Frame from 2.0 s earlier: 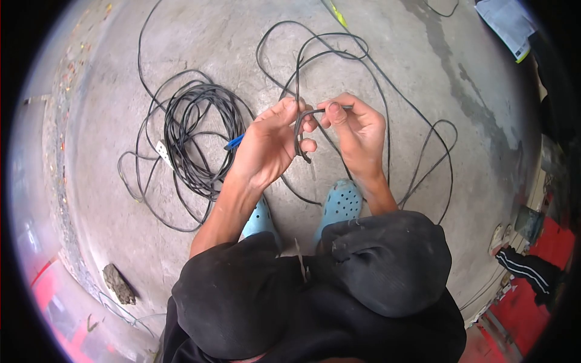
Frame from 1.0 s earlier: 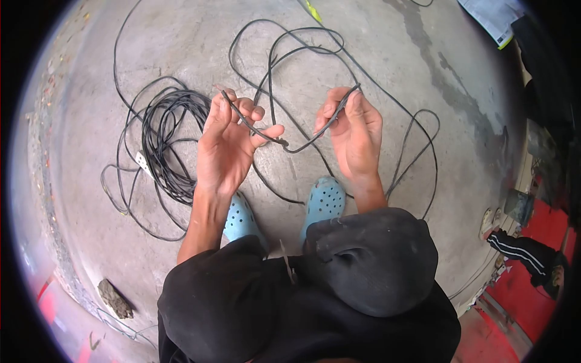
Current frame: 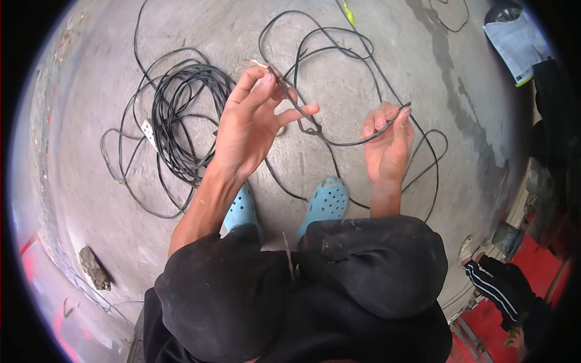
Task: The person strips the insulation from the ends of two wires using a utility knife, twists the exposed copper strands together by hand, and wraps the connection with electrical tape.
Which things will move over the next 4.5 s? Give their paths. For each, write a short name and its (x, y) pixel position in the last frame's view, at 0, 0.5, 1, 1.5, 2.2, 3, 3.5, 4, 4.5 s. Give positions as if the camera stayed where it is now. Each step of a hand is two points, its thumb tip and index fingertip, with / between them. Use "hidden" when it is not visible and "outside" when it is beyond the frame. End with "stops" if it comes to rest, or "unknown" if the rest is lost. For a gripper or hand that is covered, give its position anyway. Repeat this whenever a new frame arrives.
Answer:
black cable with long split end: (321, 136) (326, 138) (346, 141) (342, 135) (327, 138) (345, 138) (348, 139) (338, 110) (335, 111)
left hand: (268, 77)/(274, 73) (295, 77)/(301, 76) (338, 142)/(345, 136) (335, 134)/(330, 144) (316, 113)/(317, 119) (333, 142)/(333, 147) (337, 139)/(333, 148) (328, 87)/(334, 86) (331, 100)/(331, 103)
right hand: (409, 110)/(386, 119) (412, 112)/(389, 121) (418, 108)/(399, 110) (420, 101)/(410, 98) (357, 110)/(349, 108) (392, 103)/(390, 86) (387, 106)/(377, 100) (342, 120)/(339, 115) (337, 117)/(342, 112)

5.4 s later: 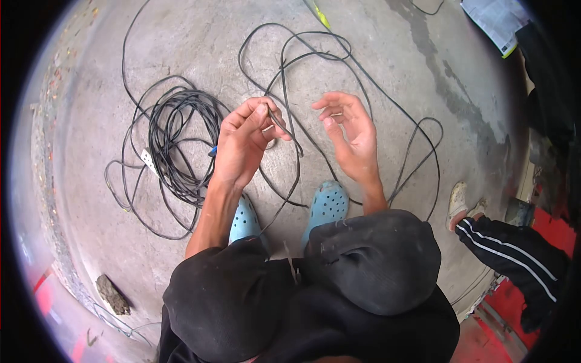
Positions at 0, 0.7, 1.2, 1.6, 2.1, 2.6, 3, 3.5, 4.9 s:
black cable with long split end: (296, 145) (296, 128) (292, 125) (320, 145) (306, 153) (296, 173) (291, 158) (286, 157) (264, 170)
left hand: (261, 106)/(275, 106) (281, 119)/(284, 113) (279, 115)/(282, 113) (277, 170)/(279, 166) (290, 198)/(291, 200) (283, 177)/(292, 180) (267, 165)/(266, 160) (259, 155)/(257, 170) (245, 171)/(245, 171)
right hand: (328, 116)/(325, 100) (293, 137)/(302, 140) (292, 132)/(295, 130) (329, 110)/(327, 105) (356, 108)/(366, 93) (297, 172)/(301, 169) (298, 153)/(303, 156) (293, 152)/(297, 151) (268, 172)/(272, 165)

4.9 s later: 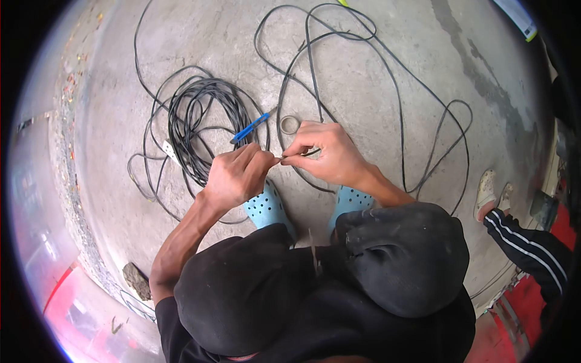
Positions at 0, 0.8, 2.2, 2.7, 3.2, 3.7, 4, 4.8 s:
black cable with long split end: (285, 159) (281, 89) (274, 114) (273, 115) (278, 123) (310, 161) (283, 118) (295, 112)
left hand: (265, 160)/(265, 160) (298, 114)/(305, 109) (307, 151)/(310, 148) (305, 152)/(306, 148) (310, 161)/(312, 159) (296, 156)/(296, 148) (254, 172)/(265, 169) (305, 148)/(305, 141)
right hand: (290, 160)/(293, 154) (330, 98)/(325, 78) (319, 164)/(325, 160) (321, 165)/(329, 164) (322, 180)/(323, 179) (331, 168)/(340, 165) (327, 176)/(336, 173) (276, 127)/(271, 122)

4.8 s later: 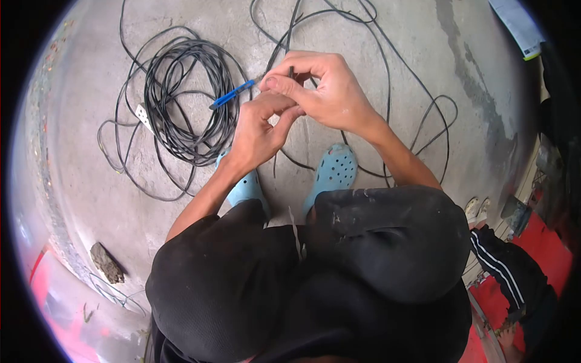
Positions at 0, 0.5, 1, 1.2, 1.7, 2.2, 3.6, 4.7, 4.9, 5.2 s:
black cable with long split end: (290, 74) (373, 109) (339, 103) stops
black cable with short split end: (294, 161) (301, 164) (301, 142) (301, 127) (310, 91) (301, 83) (289, 80) (297, 103) (299, 104) (309, 106)
blue utility knife: (233, 93) (233, 93) (237, 93) (242, 92) (250, 82) stops
left hand: (298, 112)/(299, 106) (290, 166)/(294, 160) (285, 146)/(285, 141) (284, 133)/(280, 130) (293, 101)/(292, 104) (283, 92)/(288, 96) (276, 89)/(283, 94) (286, 108)/(297, 118) (287, 109)/(295, 120) (294, 109)/(297, 122)
right hand: (275, 82)/(268, 77) (414, 87)/(401, 87) (339, 122)/(328, 106) (318, 136)/(306, 122) (309, 100)/(307, 90) (306, 98)/(304, 88) (480, 99)/(458, 37) unknown

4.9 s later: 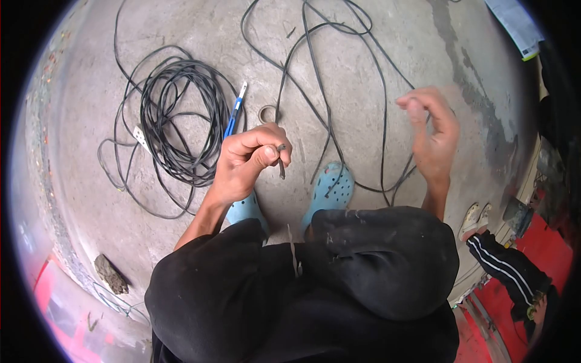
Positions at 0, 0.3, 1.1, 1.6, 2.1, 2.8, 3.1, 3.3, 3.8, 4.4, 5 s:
black cable with long split end: (329, 127) (329, 127) (339, 153) (344, 172) (369, 188) (400, 184) (397, 179) (391, 177) (338, 151) (323, 145) (325, 142)
black cable with short split end: (281, 156) (287, 152) (293, 144) (295, 146) (294, 151) (292, 155) (293, 154) (292, 155) (299, 148) (300, 144) (300, 157)
left hand: (274, 149)/(283, 158) (282, 146)/(287, 157) (288, 145)/(291, 151) (289, 146)/(291, 151) (289, 152)/(289, 152) (288, 154)/(289, 158) (288, 154)/(289, 155) (289, 154)/(290, 155) (293, 149)/(296, 155) (293, 141)/(296, 156) (293, 153)/(294, 174)
right hand: (410, 103)/(403, 100) (351, 159)/(347, 154) (339, 189)/(335, 186) (339, 175)/(341, 169) (358, 182)/(356, 180) (381, 174)/(367, 176) (385, 173)/(367, 175) (383, 169)/(365, 174) (338, 155)/(326, 150) (324, 148)/(311, 142) (316, 152)/(310, 142)

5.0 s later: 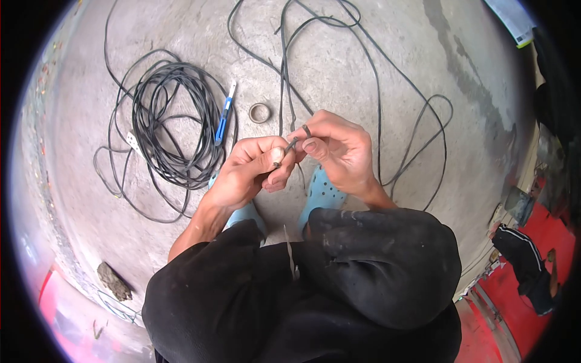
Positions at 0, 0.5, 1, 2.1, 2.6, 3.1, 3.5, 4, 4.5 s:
black cable with long split end: (306, 132) (294, 132) (296, 129) (305, 137) (300, 133) (315, 123) (300, 118) (301, 123) (291, 130)
black cable with short split end: (286, 152) (272, 158) (271, 151) (278, 141) (250, 135) (249, 152) (254, 125) (260, 146) (266, 150)
left hand: (279, 148)/(281, 169) (281, 159)/(287, 173) (277, 144)/(274, 167) (281, 150)/(278, 144) (234, 108)/(237, 112) (250, 119)/(250, 124) (250, 120)/(251, 118) (265, 134)/(268, 129) (271, 136)/(271, 127)
right hand: (302, 146)/(295, 135) (293, 149)/(289, 146) (296, 142)/(290, 142) (292, 149)/(294, 153) (284, 146)/(294, 158) (318, 122)/(288, 121) (311, 132)/(308, 124) (306, 129)/(305, 122) (298, 134)/(297, 128)

